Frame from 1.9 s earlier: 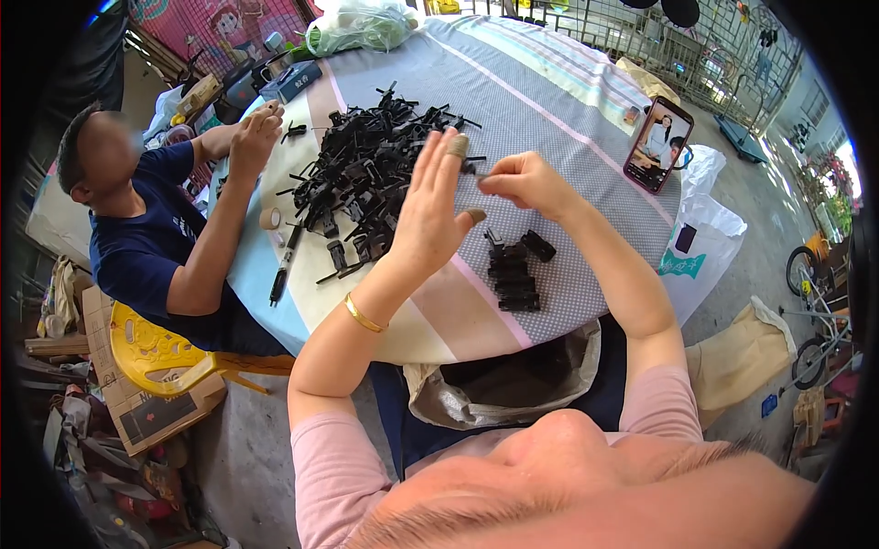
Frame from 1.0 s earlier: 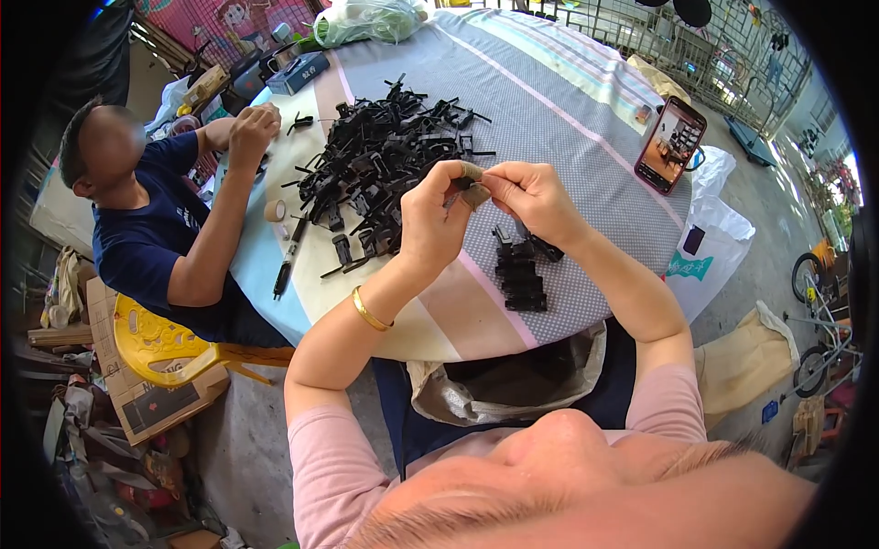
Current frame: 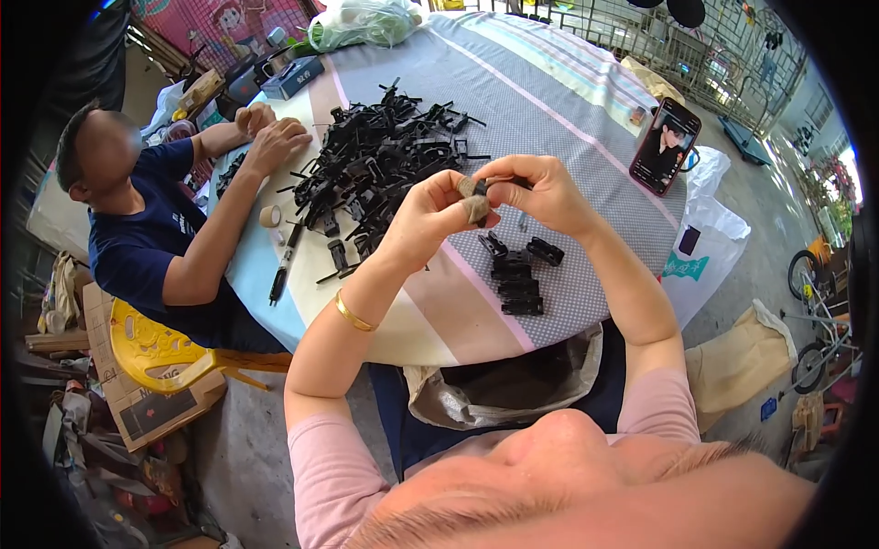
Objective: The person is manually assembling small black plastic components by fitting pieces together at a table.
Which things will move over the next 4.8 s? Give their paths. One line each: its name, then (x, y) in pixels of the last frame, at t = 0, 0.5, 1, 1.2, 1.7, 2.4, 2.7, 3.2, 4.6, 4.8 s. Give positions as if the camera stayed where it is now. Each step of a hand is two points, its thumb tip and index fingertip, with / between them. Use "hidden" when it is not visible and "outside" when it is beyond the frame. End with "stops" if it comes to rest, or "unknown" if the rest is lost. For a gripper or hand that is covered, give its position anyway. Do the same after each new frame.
small metal trimming knife: (511, 183) (518, 208) (525, 201) (496, 119) (502, 128) (490, 188) (504, 200) (507, 208) (501, 210) (504, 215)
black plastic clip: (481, 192) (469, 177) (468, 184) (505, 232) hidden hidden hidden hidden hidden hidden
black plastic clip: hidden hidden hidden hidden hidden (464, 169) (461, 167) (460, 175) (454, 188) (455, 195)
left hand: (480, 207)/(476, 196) (467, 195)/(464, 173) (478, 199)/(470, 177) (506, 248)/(511, 211) (502, 234)/(499, 191) (480, 205)/(462, 142) (464, 184)/(455, 162) (463, 186)/(452, 174) (472, 198)/(462, 180) (469, 200)/(460, 178)
right hand: (489, 188)/(478, 178) (486, 181)/(483, 190) (489, 167)/(488, 174) (489, 125)/(488, 115) (499, 132)/(507, 126) (478, 182)/(481, 195) (479, 171)/(474, 183) (473, 181)/(470, 189) stops

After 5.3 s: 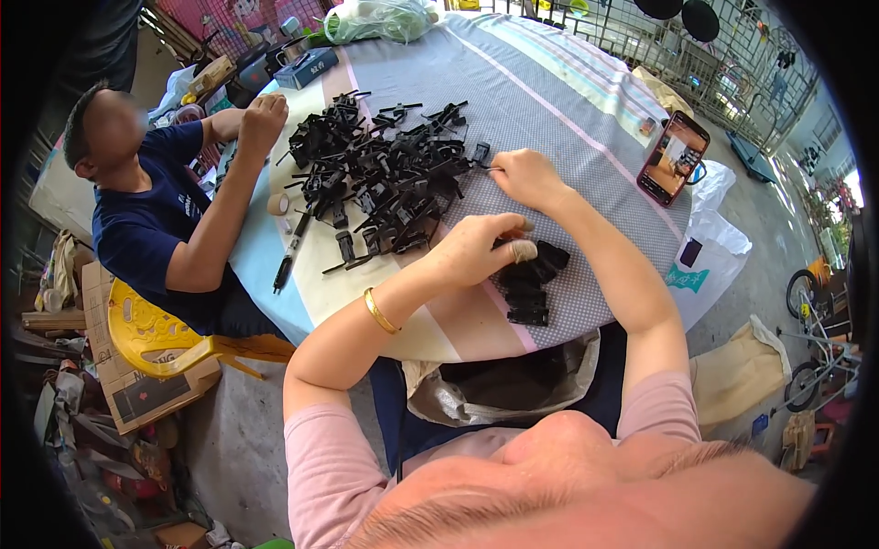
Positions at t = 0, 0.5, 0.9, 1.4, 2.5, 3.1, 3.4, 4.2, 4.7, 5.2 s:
small metal trimming knife: (494, 169) (501, 193) (515, 204) (516, 220) (521, 218) (527, 188) (481, 171) (505, 189) (513, 164) (511, 220)
black plastic clip: (481, 152) (463, 162) (465, 169) (468, 183) (468, 179) (486, 206) (482, 218) (471, 250) stops
black plastic clip: hidden hidden hidden hidden hidden hidden hidden (479, 197) (459, 175) (462, 182)
left hand: (521, 251)/(522, 226) (450, 164)/(465, 140) (473, 182)/(455, 159) (476, 193)/(467, 180) (482, 192)/(471, 170) (497, 219)/(478, 177) (500, 225)/(499, 220) (462, 176)/(485, 169) (473, 188)/(474, 164) (475, 193)/(470, 169)
right hand: (493, 171)/(499, 166) (473, 200)/(471, 185) (495, 172)/(489, 176) (486, 186)/(481, 197) (488, 177)/(478, 187) (497, 175)/(496, 174) (483, 176)/(471, 155) (490, 196)/(474, 179) (503, 176)/(487, 160) (483, 185)/(470, 189)

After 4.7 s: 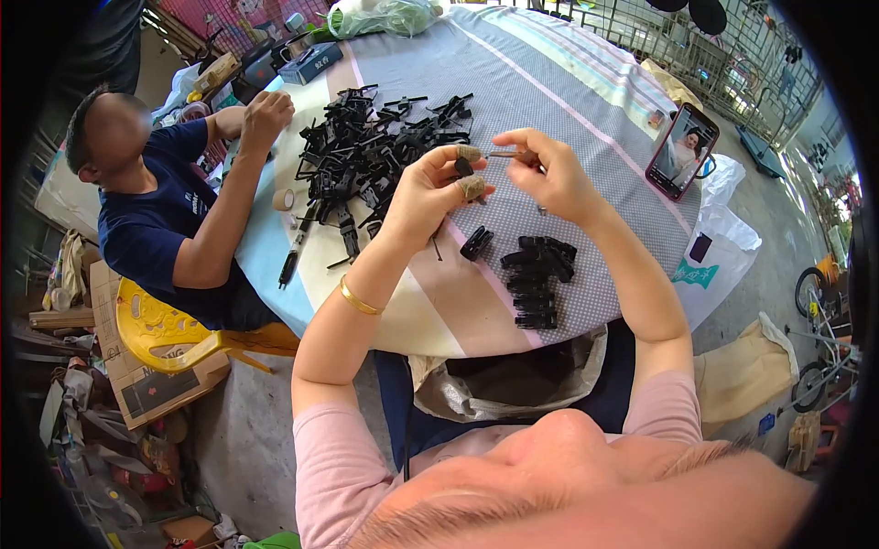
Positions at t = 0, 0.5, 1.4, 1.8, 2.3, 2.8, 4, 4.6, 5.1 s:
small metal trimming knife: (519, 156) (518, 213) (531, 200) (531, 194) (526, 185) (552, 182) (537, 192) (532, 199) (526, 213)
black plastic clip: (464, 167) (467, 174) (505, 195) (480, 164) (482, 174) (522, 248) hidden hidden hidden
black plastic clip: hidden hidden hidden hidden hidden hidden (492, 168) (480, 167) (475, 179)
left hand: (478, 181)/(480, 156) (481, 186)/(475, 162) (493, 211)/(494, 181) (486, 181)/(478, 165) (482, 186)/(478, 170) (529, 262)/(527, 230) (469, 173)/(485, 147) (486, 186)/(485, 157) (485, 186)/(477, 171)
right hand: (509, 168)/(493, 152) (489, 177)/(476, 182) (513, 182)/(503, 173) (506, 166)/(497, 168) (497, 179)/(493, 182) (520, 163)/(516, 161) (499, 161)/(491, 154) (505, 163)/(493, 163) (492, 177)/(483, 184)

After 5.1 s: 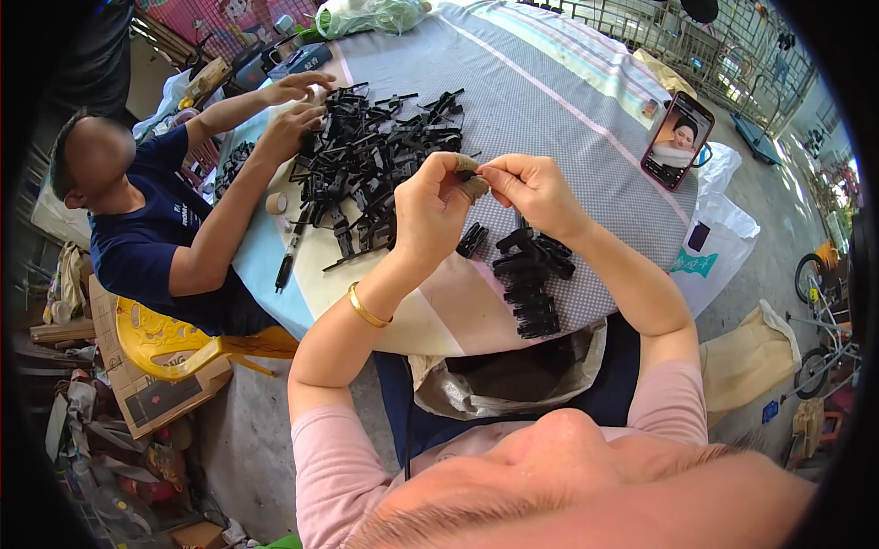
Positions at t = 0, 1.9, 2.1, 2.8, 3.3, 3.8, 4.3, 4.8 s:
small metal trimming knife: (519, 209) (521, 213) (523, 213) (511, 179) (499, 186) (507, 164) (521, 201) (520, 209)
black plastic clip: (466, 176) (468, 172) (467, 171) (496, 238) stops
black plastic clip: hidden hidden hidden hidden (447, 147) (484, 171) (472, 168) (471, 171)
left hand: (476, 182)/(468, 167) (474, 185)/(466, 171) (474, 183)/(463, 166) (429, 209)/(423, 198) (446, 159)/(436, 130) (489, 196)/(473, 147) (476, 181)/(471, 165) (473, 180)/(468, 165)
right hand: (483, 173)/(475, 181) (487, 176)/(486, 189) (487, 179)/(483, 193) (486, 177)/(492, 177) (476, 216)/(474, 180) (481, 176)/(488, 164) (488, 172)/(487, 182) (483, 174)/(480, 183)

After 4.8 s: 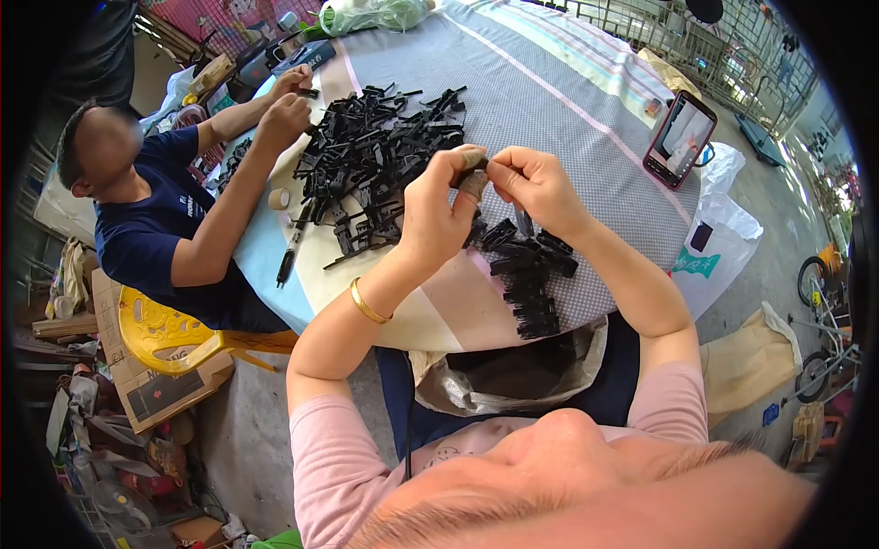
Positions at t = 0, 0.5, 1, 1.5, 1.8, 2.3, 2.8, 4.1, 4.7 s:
small metal trimming knife: (521, 206) (524, 177) (525, 171) (515, 165) (526, 197) (517, 210) (527, 173) (517, 203) (519, 173)
black plastic clip: (472, 167) (477, 182) (496, 206) (490, 186) (472, 168) (468, 178) hidden hidden hidden
black plastic clip: hidden hidden hidden hidden hidden hidden hidden (467, 176) (483, 187)
left hand: (474, 177)/(469, 162) (463, 171)/(485, 155) (486, 186)/(508, 173) (479, 195)/(498, 160) (488, 189)/(480, 155) (483, 186)/(473, 167) (458, 217)/(470, 182) (480, 188)/(471, 166) (493, 203)/(482, 142)
right hand: (484, 171)/(481, 179) (493, 182)/(498, 175) (497, 190)/(505, 175) (486, 184)/(501, 170) (496, 161)/(487, 169) (487, 170)/(478, 183) (497, 177)/(500, 177) (484, 174)/(479, 185) (492, 185)/(496, 174)

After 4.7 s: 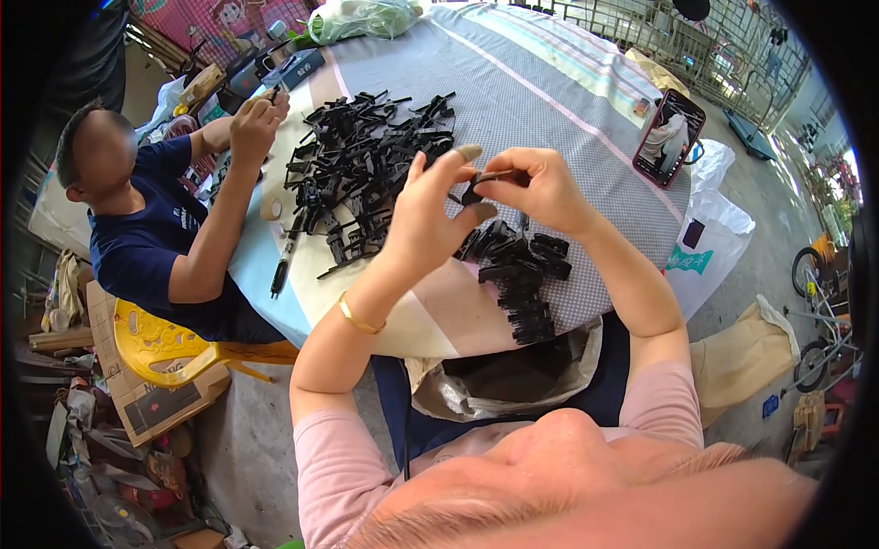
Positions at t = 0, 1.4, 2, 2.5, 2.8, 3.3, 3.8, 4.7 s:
small metal trimming knife: (508, 177) (512, 189) (524, 153) (507, 164) (524, 140) (515, 166) (518, 193) (521, 169)
black plastic clip: (472, 192) (466, 174) hidden hidden hidden hidden hidden hidden
black plastic clip: hidden hidden hidden hidden (465, 153) (482, 165) (475, 155) (478, 169)
left hand: (483, 208)/(471, 147) (465, 187)/(463, 167) (496, 222)/(486, 195) (445, 155)/(447, 140) (450, 148)/(451, 137) (489, 184)/(472, 142) (471, 173)/(470, 153) (468, 166)/(475, 141)
right hand: (482, 190)/(485, 179) (481, 178)/(479, 185) (503, 151)/(510, 157) (485, 167)/(491, 160) (498, 141)/(495, 123) (487, 160)/(489, 158) (489, 160)/(484, 169) (491, 176)/(496, 162)

